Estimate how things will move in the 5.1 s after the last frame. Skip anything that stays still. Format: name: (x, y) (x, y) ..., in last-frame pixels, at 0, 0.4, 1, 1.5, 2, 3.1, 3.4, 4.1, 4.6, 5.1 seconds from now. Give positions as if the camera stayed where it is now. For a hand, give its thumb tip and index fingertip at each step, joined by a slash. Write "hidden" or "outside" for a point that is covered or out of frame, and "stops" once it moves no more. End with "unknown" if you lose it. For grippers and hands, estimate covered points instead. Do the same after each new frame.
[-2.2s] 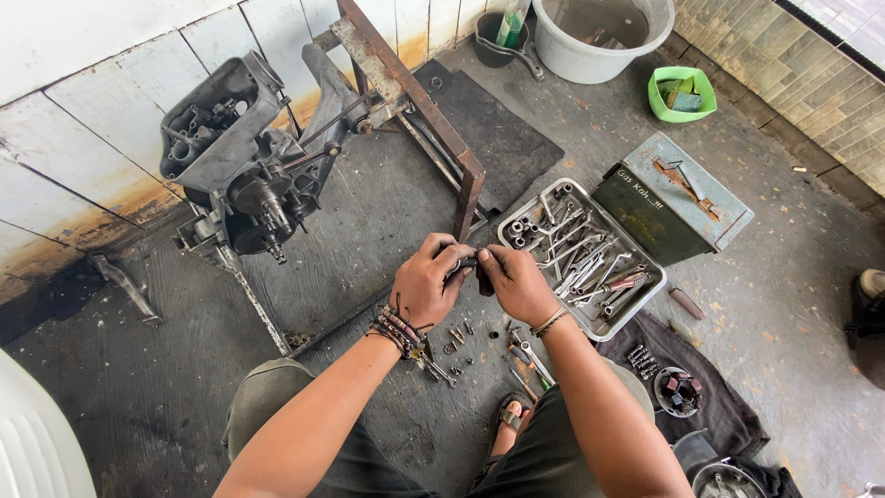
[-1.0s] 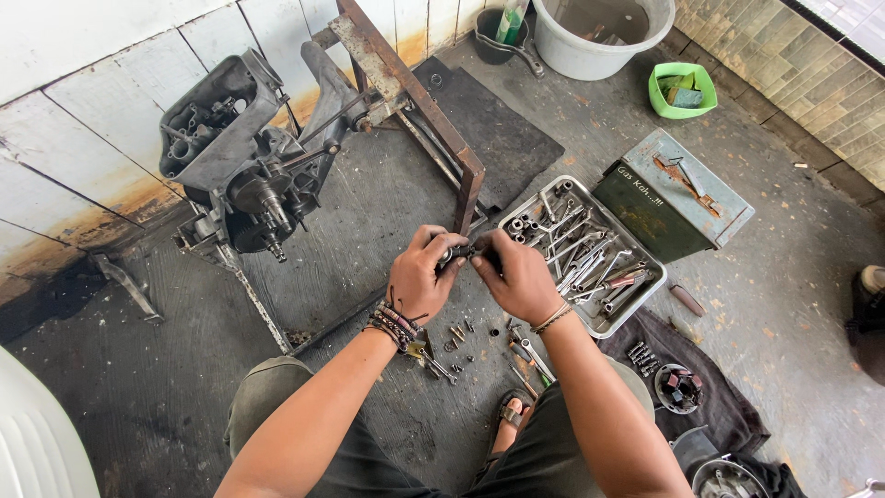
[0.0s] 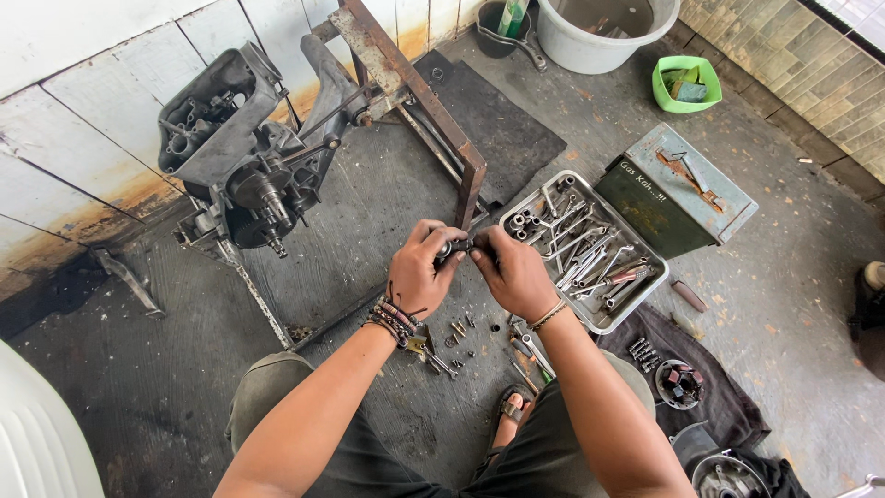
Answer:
left hand: (461, 250)/(465, 234) (465, 258)/(472, 247) (462, 251)/(463, 233) (460, 257)/(468, 245) (459, 250)/(459, 234) (457, 255)/(461, 242) (459, 248)/(458, 230) (425, 234)/(434, 208) (433, 238)/(440, 213) (442, 240)/(449, 218)
right hand: (475, 254)/(480, 245) (478, 243)/(478, 272) (471, 248)/(474, 239) (480, 245)/(475, 257) (469, 251)/(471, 240) (470, 254)/(471, 246) (469, 250)/(469, 236) (490, 236)/(487, 223) (467, 247)/(466, 229) (473, 243)/(470, 226)

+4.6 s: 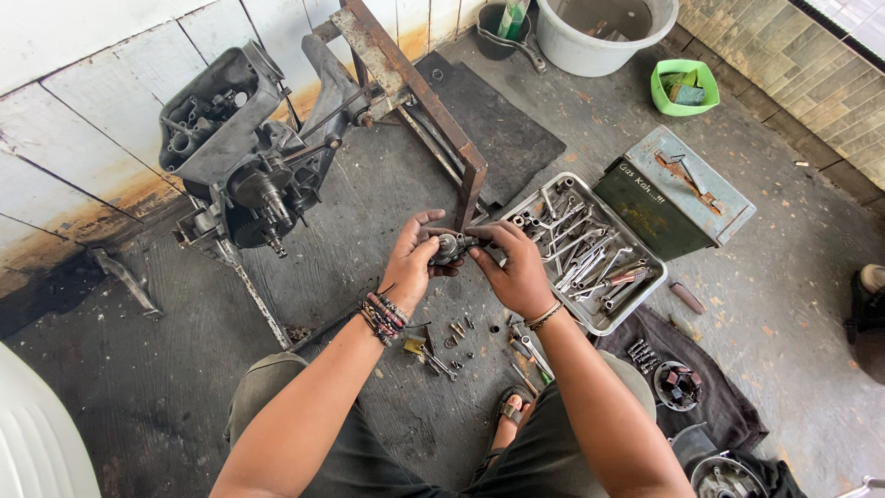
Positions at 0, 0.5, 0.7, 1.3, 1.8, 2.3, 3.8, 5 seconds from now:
small metal pump assembly with brown gear: (448, 246) (457, 247) (470, 239) (467, 235) (469, 235) (463, 246) stops
left hand: (434, 239)/(441, 214) (443, 241)/(450, 219) (433, 227)/(435, 217) (435, 226)/(452, 232) (443, 227)/(460, 236) (442, 224)/(456, 226) (465, 251)/(459, 226) (455, 240)/(452, 225)
right hand: (468, 248)/(467, 231) (474, 244)/(472, 227) (491, 236)/(486, 227) (486, 235)/(488, 220) (489, 233)/(488, 221) (480, 243)/(478, 230) (479, 248)/(475, 233) (481, 269)/(475, 226)

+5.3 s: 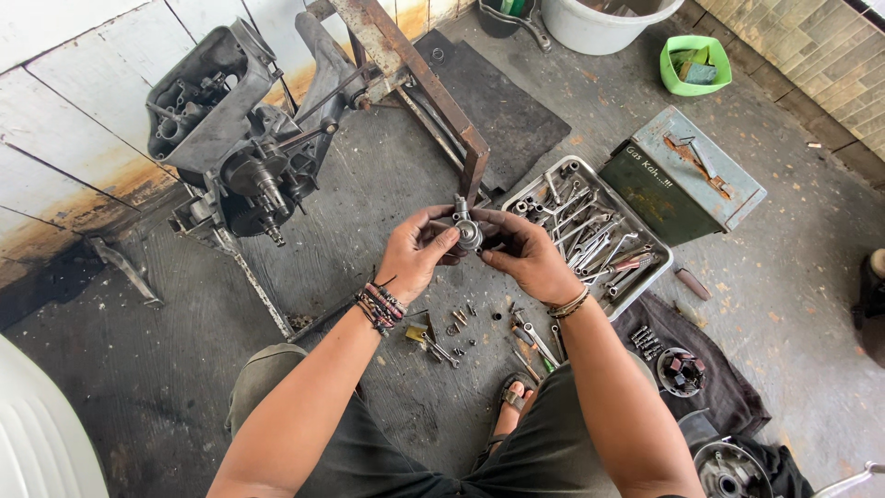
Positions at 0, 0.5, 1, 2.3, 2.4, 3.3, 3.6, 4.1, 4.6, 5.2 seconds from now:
small metal pump assembly with brown gear: (467, 231) (472, 230) (471, 231) (449, 230) (440, 236) (421, 337) (371, 308) (218, 148) (106, 45) (143, 84)
left hand: (457, 228)/(454, 209) (465, 229)/(456, 209) (465, 233)/(459, 211) (428, 227)/(430, 217) (418, 226)/(423, 225) (429, 308)/(430, 292) (372, 277)/(365, 257) (195, 159)/(196, 141) (89, 52)/(77, 42) (124, 102)/(118, 90)
right hand: (480, 255)/(475, 209) (463, 251)/(472, 210) (462, 252)/(471, 212) (449, 244)/(452, 208) (440, 250)/(441, 214) (436, 351)/(428, 313) (390, 320)/(389, 293) (240, 150)/(234, 123) (124, 39)/(118, 20) (166, 79)/(151, 59)

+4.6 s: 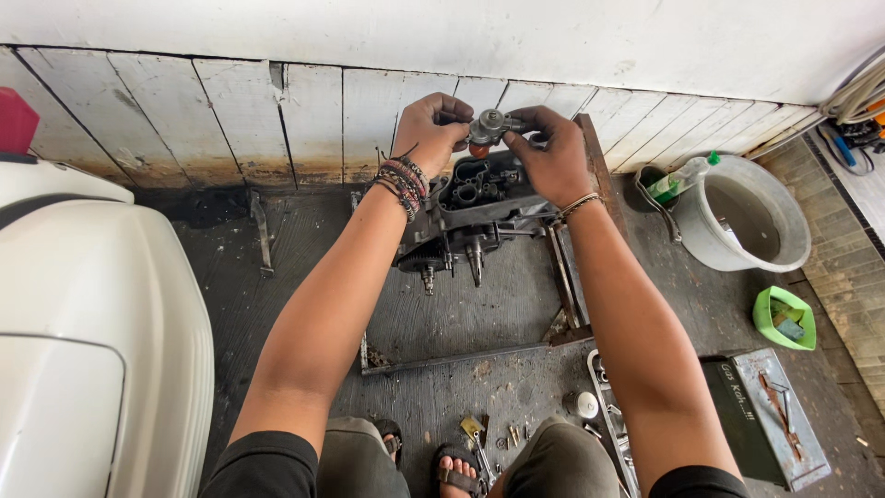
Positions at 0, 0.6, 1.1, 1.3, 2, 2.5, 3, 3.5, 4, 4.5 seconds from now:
small metal pump assembly with brown gear: (488, 129) (474, 155) (473, 160) stops
left hand: (472, 125)/(471, 117) (452, 158)/(457, 150) (454, 167)/(457, 158) (457, 173)/(459, 158) (463, 168)/(465, 153) (463, 166)/(464, 155) (441, 174)/(454, 163) (453, 172)/(459, 166) (461, 170)/(463, 156) (464, 169)/(463, 161)
right hand: (505, 134)/(510, 120) (492, 160)/(492, 144) (494, 163)/(489, 148) (493, 162)/(491, 146) (494, 172)/(495, 150) (493, 176)/(495, 149) (496, 165)/(493, 154) (495, 164)/(494, 154) (514, 155)/(511, 145) (502, 162)/(503, 155)

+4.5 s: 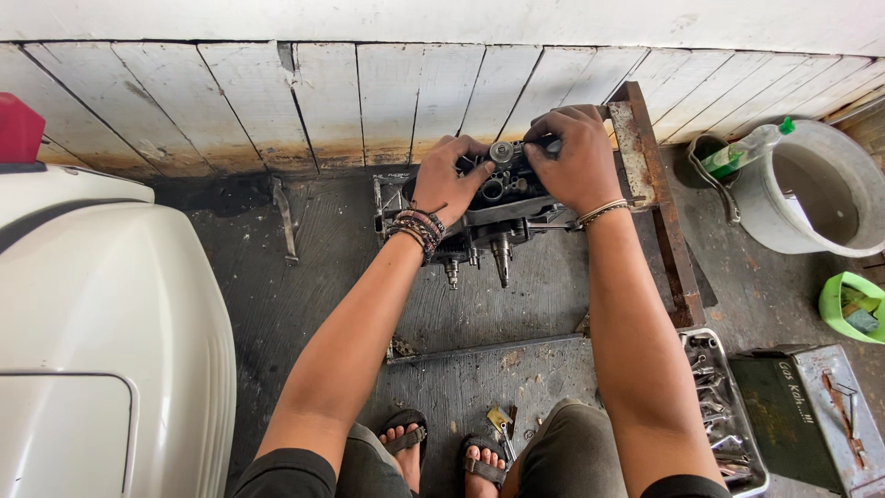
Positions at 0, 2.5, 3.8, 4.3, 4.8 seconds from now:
left hand: (488, 159)/(487, 150) (694, 429)/(688, 411) (554, 415)/(553, 408) (545, 406)/(542, 400) (531, 418)/(528, 411)
right hand: (532, 150)/(533, 142) (677, 411)/(690, 403) (562, 428)/(558, 423) (557, 420)/(553, 419) (557, 428)/(557, 426)

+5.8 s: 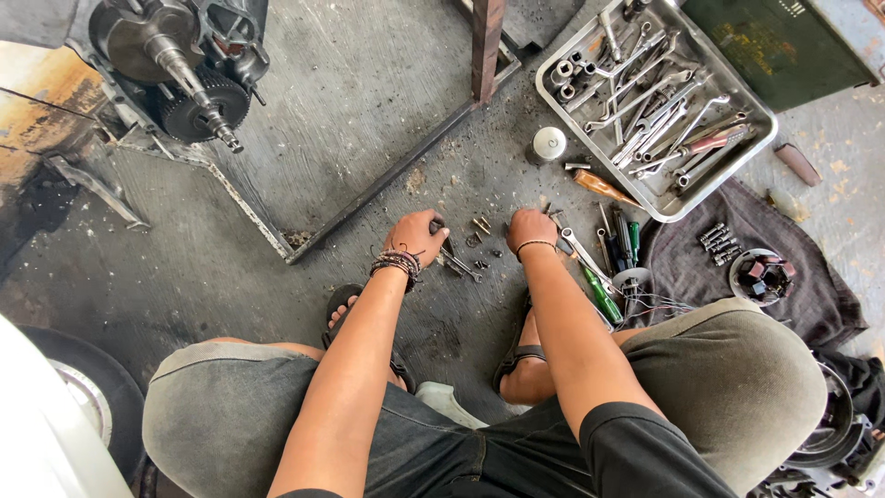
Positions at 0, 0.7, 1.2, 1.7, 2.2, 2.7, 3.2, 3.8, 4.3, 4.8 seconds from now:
small dark screw: hidden hidden hidden hidden (372, 42) (380, 127) (339, 115) (229, 86) (111, 62) outside
left hand: (445, 231)/(442, 225) (449, 216)/(451, 208) (420, 182)/(412, 156) (291, 27)/(314, 12) (296, 79)/(294, 45) (350, 123)/(356, 108) (325, 112)/(315, 95) (225, 88)/(225, 88) (103, 72)/(105, 45) outside
right hand: (519, 222)/(522, 229) (458, 212)/(465, 218) (513, 199)/(499, 167) (442, 86)/(441, 45) (400, 29)/outside (399, 118)/(401, 85) (346, 123)/(361, 98) (247, 99)/(247, 82) (122, 73)/(117, 55) outside

